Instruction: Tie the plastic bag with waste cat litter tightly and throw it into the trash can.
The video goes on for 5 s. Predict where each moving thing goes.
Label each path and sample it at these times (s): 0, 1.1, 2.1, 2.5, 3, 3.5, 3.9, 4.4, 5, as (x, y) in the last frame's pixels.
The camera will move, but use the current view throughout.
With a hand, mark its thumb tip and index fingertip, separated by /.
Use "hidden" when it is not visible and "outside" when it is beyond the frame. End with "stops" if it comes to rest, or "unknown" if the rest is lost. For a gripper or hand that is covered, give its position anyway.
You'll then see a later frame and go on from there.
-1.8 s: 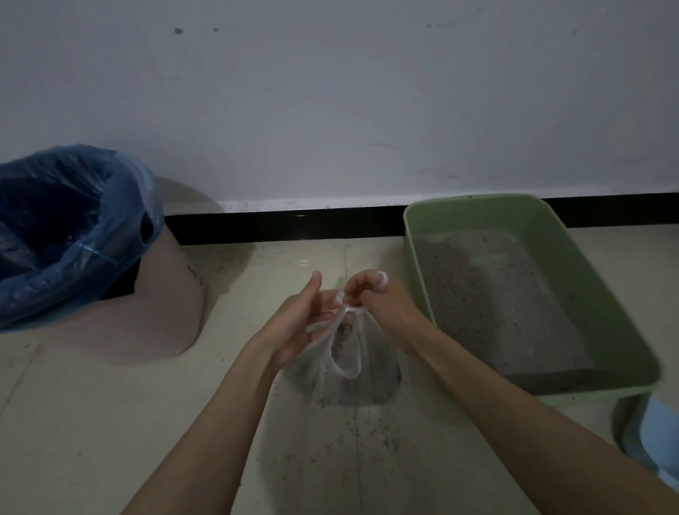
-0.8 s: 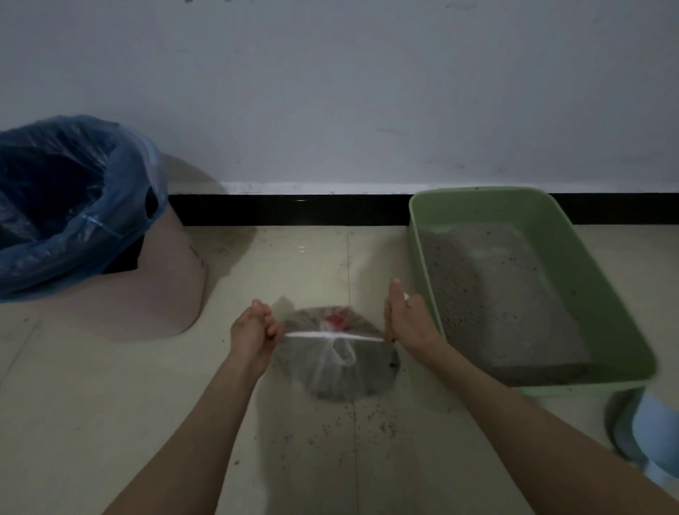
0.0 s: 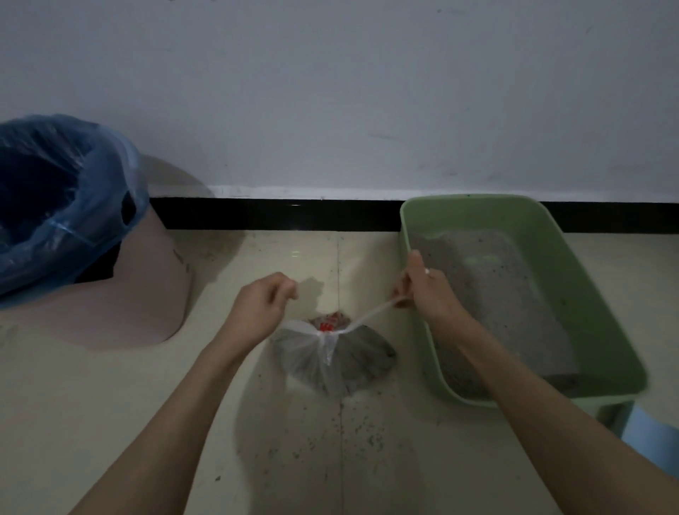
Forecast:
clear plastic bag of waste litter: (334, 356) (317, 359) (340, 368) (336, 366) (335, 367) (331, 367) (330, 367) (335, 364) (352, 360)
left hand: (290, 282)/(295, 296) (298, 263)/(301, 266) (329, 338)/(332, 327) (340, 330)/(343, 333) (342, 328)/(338, 339) (322, 314)/(328, 333) (327, 324)/(329, 326) (331, 323)/(333, 326) (336, 339)/(340, 327)
right hand: (411, 248)/(399, 293) (318, 311)/(325, 316) (338, 339)/(335, 339) (336, 329)/(346, 321) (337, 337)/(339, 333) (336, 326)/(331, 323) (333, 323)/(326, 329) (365, 345)/(357, 356) (382, 311)/(383, 293)

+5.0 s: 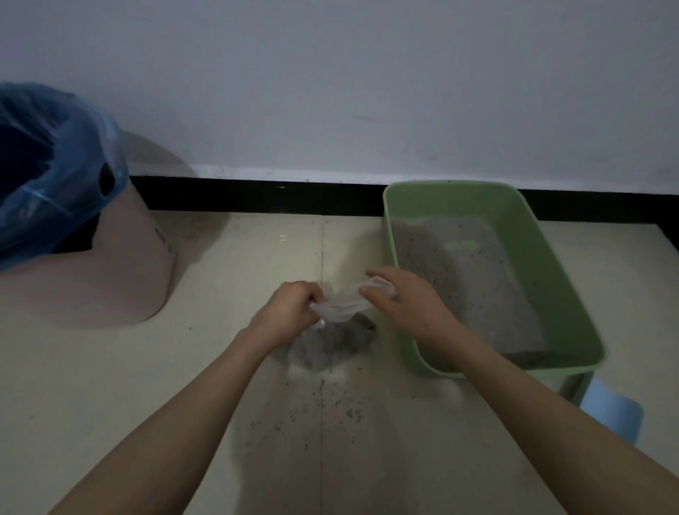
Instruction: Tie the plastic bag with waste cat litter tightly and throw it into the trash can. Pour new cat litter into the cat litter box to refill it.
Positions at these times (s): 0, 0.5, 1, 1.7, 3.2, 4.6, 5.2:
clear plastic bag of waste litter: (332, 336) (183, 172) outside (33, 192) hidden hidden hidden
left hand: (317, 315)/(321, 304) (170, 91)/(169, 75) outside (27, 191)/(22, 199) unknown
right hand: (361, 286)/(363, 270) (289, 207)/(309, 132) (6, 163)/(26, 110) outside/(39, 151) unknown

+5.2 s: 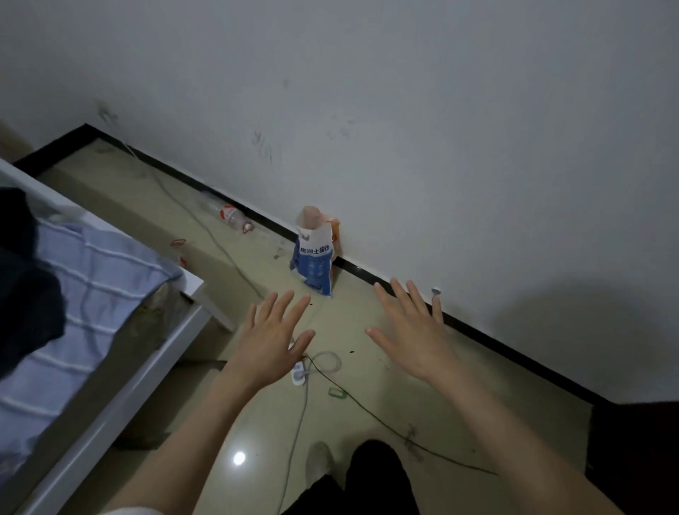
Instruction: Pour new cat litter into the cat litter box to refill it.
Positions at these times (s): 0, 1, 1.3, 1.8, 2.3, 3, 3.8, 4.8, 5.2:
blue, white and orange cat litter bag: (315, 253) (315, 240) (318, 244) (306, 259) (305, 262) (321, 259) (548, 380) outside outside
left hand: (317, 326)/(306, 289) (311, 227)/(305, 232) (310, 230)/(308, 235) (286, 253)/(291, 252) (280, 253)/(286, 254) (288, 203)/(291, 212) (586, 299)/(583, 317) outside outside
right hand: (368, 321)/(379, 278) (327, 228)/(319, 218) (326, 231)/(326, 233) (319, 226)/(325, 226) (324, 232)/(324, 235) (367, 232)/(358, 231) outside outside outside

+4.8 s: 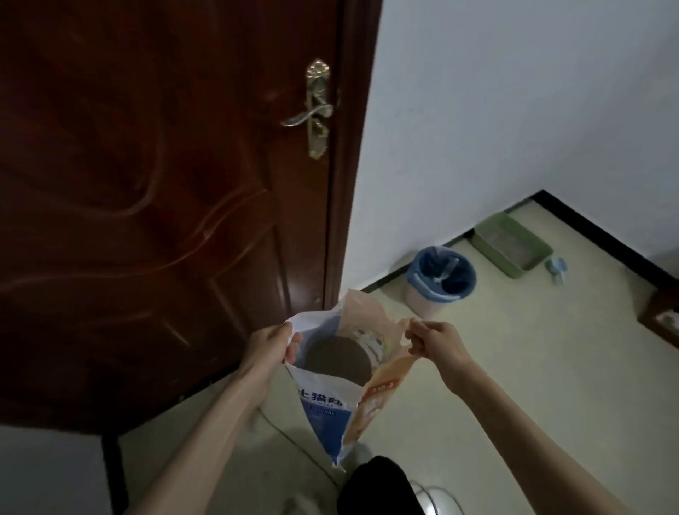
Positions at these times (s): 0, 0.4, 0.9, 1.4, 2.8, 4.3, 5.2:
blue, white and orange cat litter bag: (342, 374) (447, 314) (567, 250) (633, 220) (627, 244) (603, 273) (601, 274)
left hand: (290, 323)/(297, 339) (407, 265)/(415, 276) (532, 216)/(533, 226) (599, 199)/(605, 203) (598, 233)/(604, 235) (600, 256)/(606, 260) (599, 256)/(603, 260)
right hand: (411, 320)/(403, 340) (501, 291)/(495, 302) (626, 246)/(620, 250) outside (655, 250)/(653, 254) (586, 275)/(601, 273) (589, 274)/(589, 273)

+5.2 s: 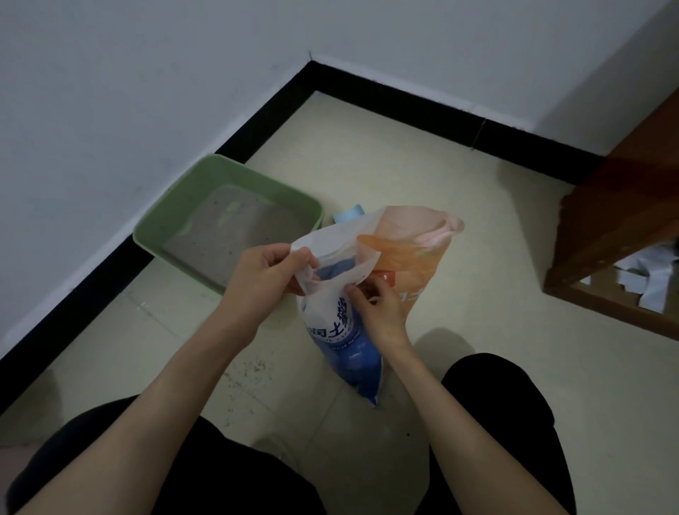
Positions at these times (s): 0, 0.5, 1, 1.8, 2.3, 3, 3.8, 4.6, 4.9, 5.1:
blue, white and orange cat litter bag: (361, 295) (366, 304) (394, 320) (360, 302) (330, 294) (303, 273) (291, 273) (309, 275) (307, 262) (292, 247)
left hand: (307, 249)/(320, 266) (308, 247)/(319, 268) (397, 286)/(408, 238) (382, 297)/(370, 301) (318, 293)/(321, 297) (222, 168)/(221, 180) (268, 239)/(291, 219) (313, 245)/(316, 251) (312, 221)/(319, 229) (296, 183)/(303, 194)
right hand: (348, 285)/(351, 279) (386, 271)/(381, 274) (425, 304)/(425, 307) (344, 359)/(374, 328) (361, 357)/(364, 341) (386, 281)/(388, 302) (346, 275)/(337, 287) (384, 334)/(387, 305) (390, 290)/(402, 302) (376, 256)/(395, 274)

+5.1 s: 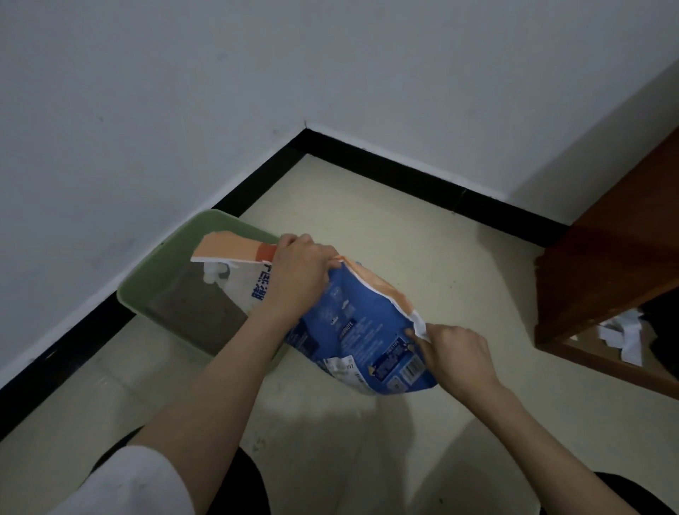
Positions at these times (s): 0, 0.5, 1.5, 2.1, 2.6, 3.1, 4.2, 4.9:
blue, white and orange cat litter bag: (324, 313) (324, 295) (297, 260) (271, 267) (330, 297) (336, 289) (355, 342) (349, 340)
left hand: (331, 250)/(335, 259) (304, 229)/(314, 239) (267, 182)/(282, 189) (244, 183)/(258, 191) (319, 228)/(330, 237) (321, 225)/(331, 236) (365, 303)/(381, 310) (303, 274)/(313, 272)
right hand: (410, 322)/(429, 341) (405, 275)/(423, 286) (368, 234)/(395, 250) (348, 238)/(376, 253) (421, 271)/(445, 293) (412, 265)/(438, 289) (428, 383)/(437, 390) (394, 325)/(389, 335)

